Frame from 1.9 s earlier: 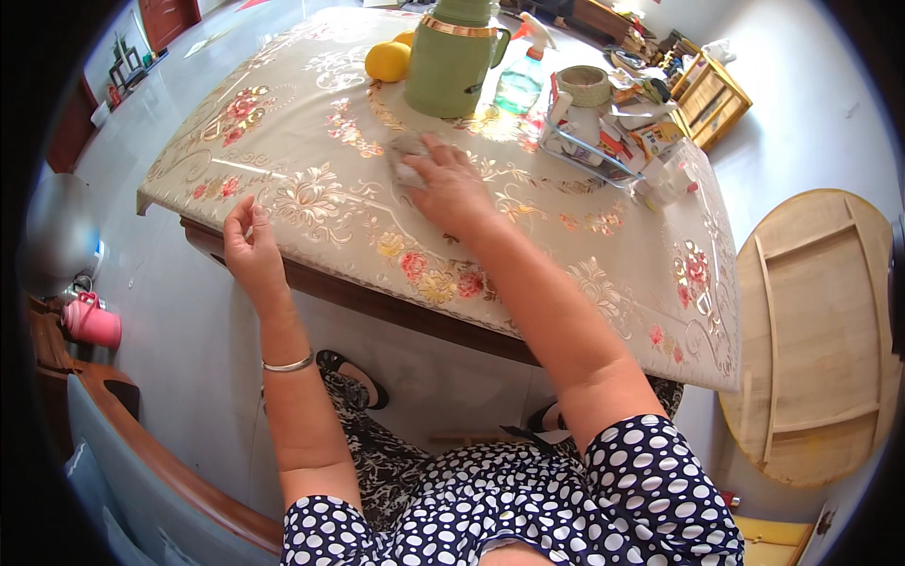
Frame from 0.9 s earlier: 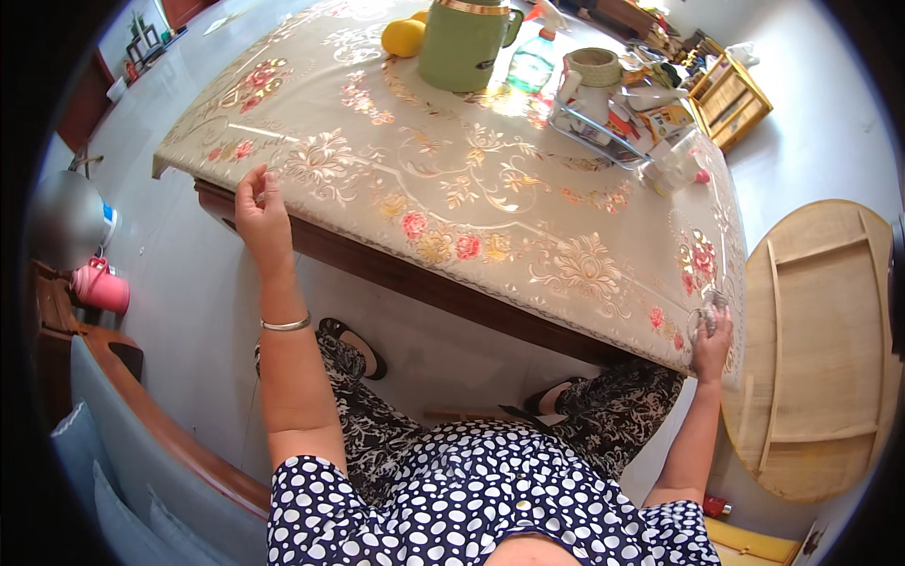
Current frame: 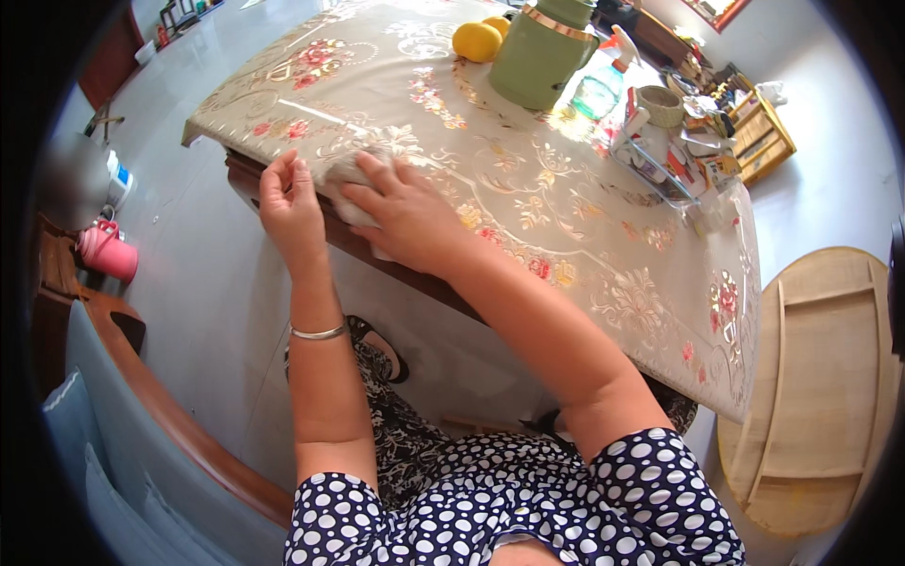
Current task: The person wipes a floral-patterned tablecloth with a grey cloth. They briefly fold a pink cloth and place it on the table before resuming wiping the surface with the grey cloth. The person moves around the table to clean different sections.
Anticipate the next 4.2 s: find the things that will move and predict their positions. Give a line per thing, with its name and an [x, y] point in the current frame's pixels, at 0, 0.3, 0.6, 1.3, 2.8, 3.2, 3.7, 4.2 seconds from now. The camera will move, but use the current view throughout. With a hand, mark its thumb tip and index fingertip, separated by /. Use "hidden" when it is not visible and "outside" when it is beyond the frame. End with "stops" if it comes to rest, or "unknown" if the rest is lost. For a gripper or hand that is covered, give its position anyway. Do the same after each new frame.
grey wiping cloth: [353, 181] [383, 155] [556, 196] [750, 370] [697, 257] [753, 344] [736, 381] [649, 320]
left hand: [298, 161]/[294, 152] [298, 157]/[294, 148] [307, 156]/[302, 146] [325, 157]/[320, 145] [363, 144]/[355, 132] [363, 147]/[356, 132] [372, 148]/[363, 132] [393, 153]/[393, 142]
right hand: [369, 226]/[353, 185] [391, 195]/[385, 162] [554, 233]/[559, 202] [738, 368]/[747, 366] [691, 272]/[700, 256] [741, 347]/[751, 342] [724, 391]/[737, 381] [642, 349]/[652, 321]

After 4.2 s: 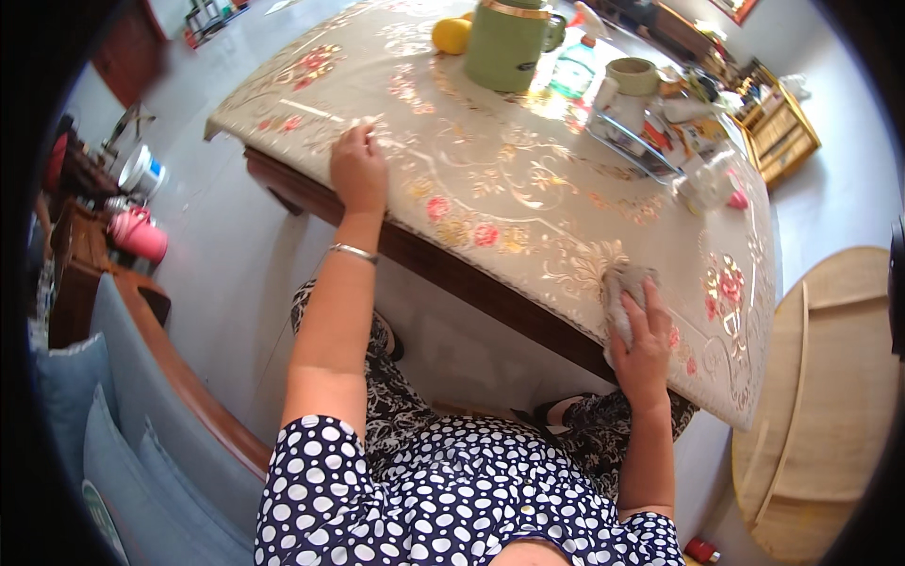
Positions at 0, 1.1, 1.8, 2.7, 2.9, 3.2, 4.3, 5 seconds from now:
grey wiping cloth: [626, 297] [444, 184] [444, 184] [444, 184] [444, 184] [444, 184] [444, 184] [436, 171]
left hand: [370, 139]/[369, 130] [372, 136]/[373, 126] [354, 134]/[359, 123] [363, 108]/[368, 93] [334, 117]/[332, 101] [324, 111]/[323, 93] [333, 115]/[336, 94] [324, 110]/[327, 94]
right hand: [617, 329]/[626, 297] [499, 415]/[495, 411] [482, 397]/[480, 400] [430, 365]/[435, 367] [410, 356]/[416, 357] [405, 353]/[409, 354] [348, 324]/[358, 327] [443, 231]/[450, 186]

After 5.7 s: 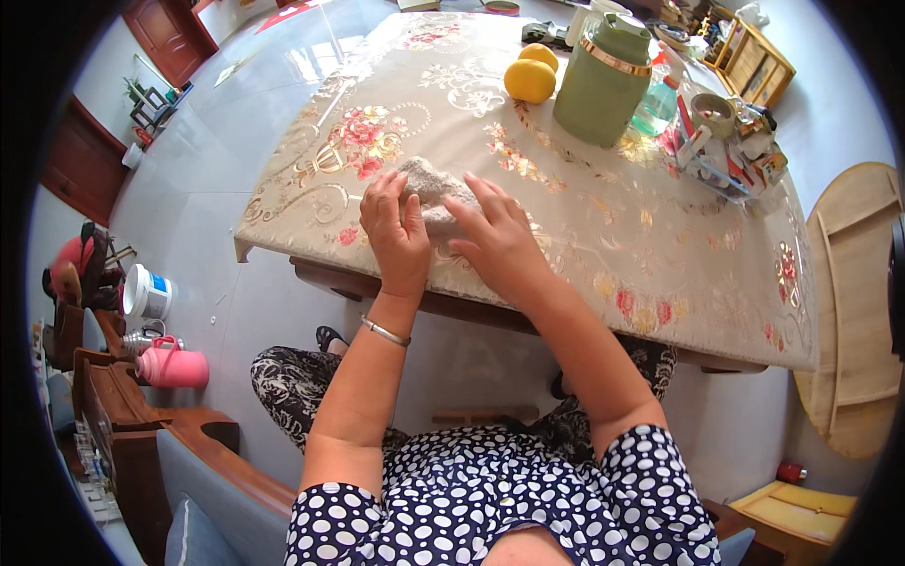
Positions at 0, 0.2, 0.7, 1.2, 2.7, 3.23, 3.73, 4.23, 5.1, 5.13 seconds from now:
grey wiping cloth: [436, 197] [454, 215] [524, 230] [573, 261] [533, 164] [574, 158] [463, 105] [368, 86] [315, 161] [316, 166]
left hand: [418, 199]/[406, 177] [446, 228]/[438, 175] [528, 268]/[534, 205] [560, 276]/[580, 249] [539, 186]/[539, 153] [562, 166]/[573, 152] [455, 115]/[452, 101] [366, 97]/[359, 88] [307, 182]/[299, 161] [311, 187]/[303, 166]
right hand: [461, 246]/[455, 213] [494, 368]/[486, 356] [488, 381]/[483, 378] [479, 360]/[473, 355] [486, 391]/[486, 388] [489, 372]/[490, 372] [495, 386]/[490, 384] [498, 389]/[492, 387] [493, 382]/[491, 381] [493, 382]/[490, 380]

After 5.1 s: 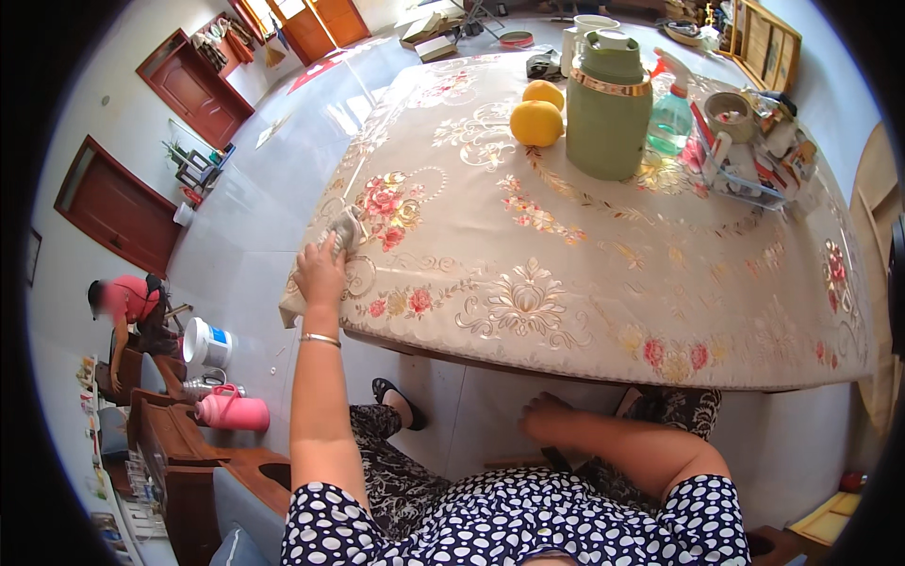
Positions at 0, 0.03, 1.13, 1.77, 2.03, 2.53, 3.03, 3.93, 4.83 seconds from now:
grey wiping cloth: [345, 232] [346, 237] [445, 202] [367, 253] [510, 244] [598, 211] [472, 161] [327, 188] [400, 193]
left hand: [340, 253]/[330, 234] [345, 258]/[334, 238] [439, 216]/[431, 200] [368, 277]/[356, 255] [502, 273]/[496, 241] [591, 221]/[591, 195] [465, 173]/[457, 161] [327, 201]/[316, 191] [407, 210]/[393, 190]

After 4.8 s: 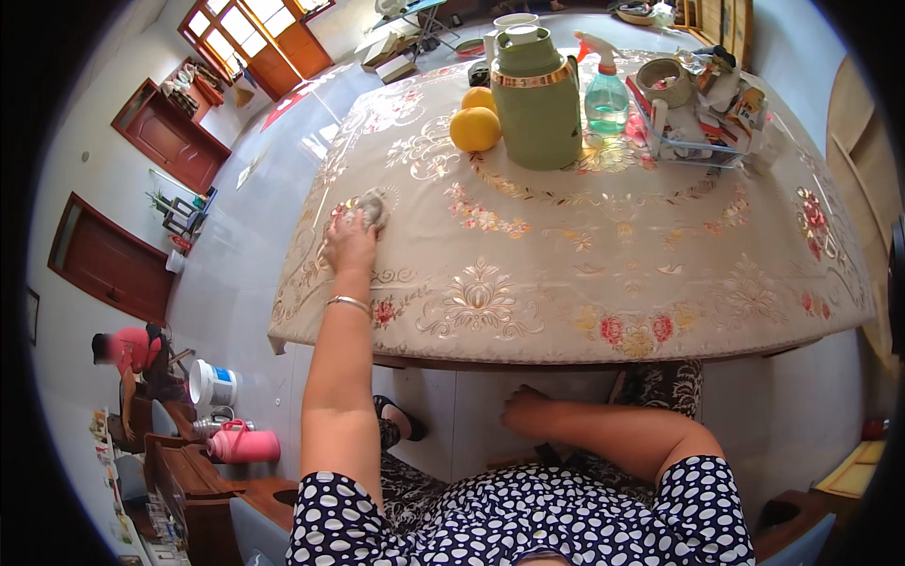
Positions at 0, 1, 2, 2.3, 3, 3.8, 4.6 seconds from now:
grey wiping cloth: [368, 212] [502, 204] [440, 138] [446, 164] [500, 260] [545, 223] [507, 232]
left hand: [375, 227]/[361, 210] [494, 215]/[493, 193] [422, 152]/[434, 138] [427, 177]/[441, 165] [472, 276]/[496, 248] [516, 241]/[541, 217] [483, 252]/[494, 227]
right hand: [520, 423]/[520, 419] [525, 416]/[525, 414] [520, 439]/[504, 439] [530, 420]/[529, 415] [528, 411]/[528, 409] [527, 417]/[528, 415] [531, 406]/[532, 404]

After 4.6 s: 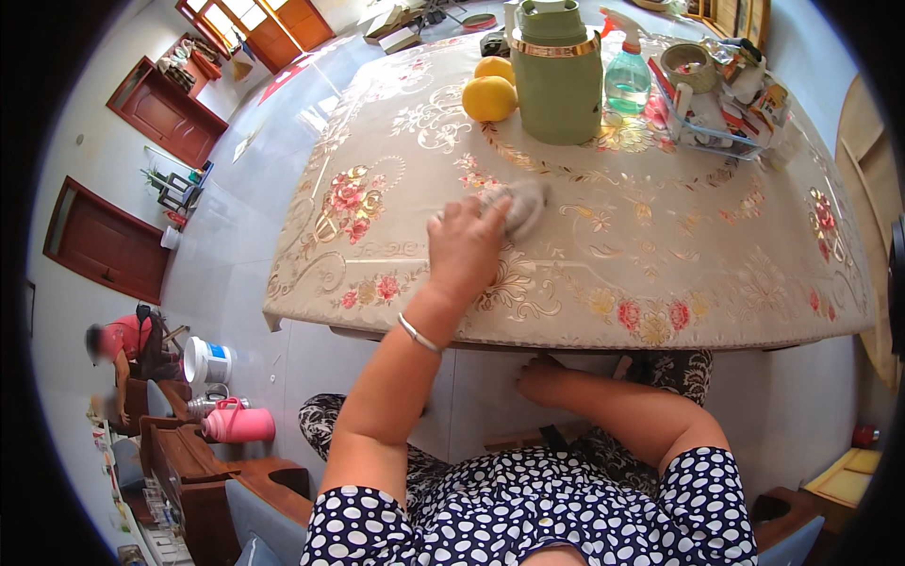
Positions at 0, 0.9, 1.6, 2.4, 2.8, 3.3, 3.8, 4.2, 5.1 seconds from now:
grey wiping cloth: [516, 208] [296, 227] [627, 245] [344, 227] [519, 266] [474, 195] [469, 216] [470, 231] [490, 219]
left hand: [490, 229]/[503, 203] [297, 246]/[288, 230] [585, 262]/[613, 232] [345, 252]/[339, 232] [492, 295]/[501, 261] [451, 216]/[454, 194] [450, 242]/[450, 221] [448, 247]/[451, 226] [469, 234]/[473, 212]
right hand: [533, 390]/[533, 388] [533, 399]/[532, 396] [517, 391]/[515, 389] [531, 390]/[529, 387] [533, 392]/[531, 387] [526, 404]/[523, 399] [530, 388]/[525, 383] [527, 406]/[524, 403] [531, 410]/[524, 402]

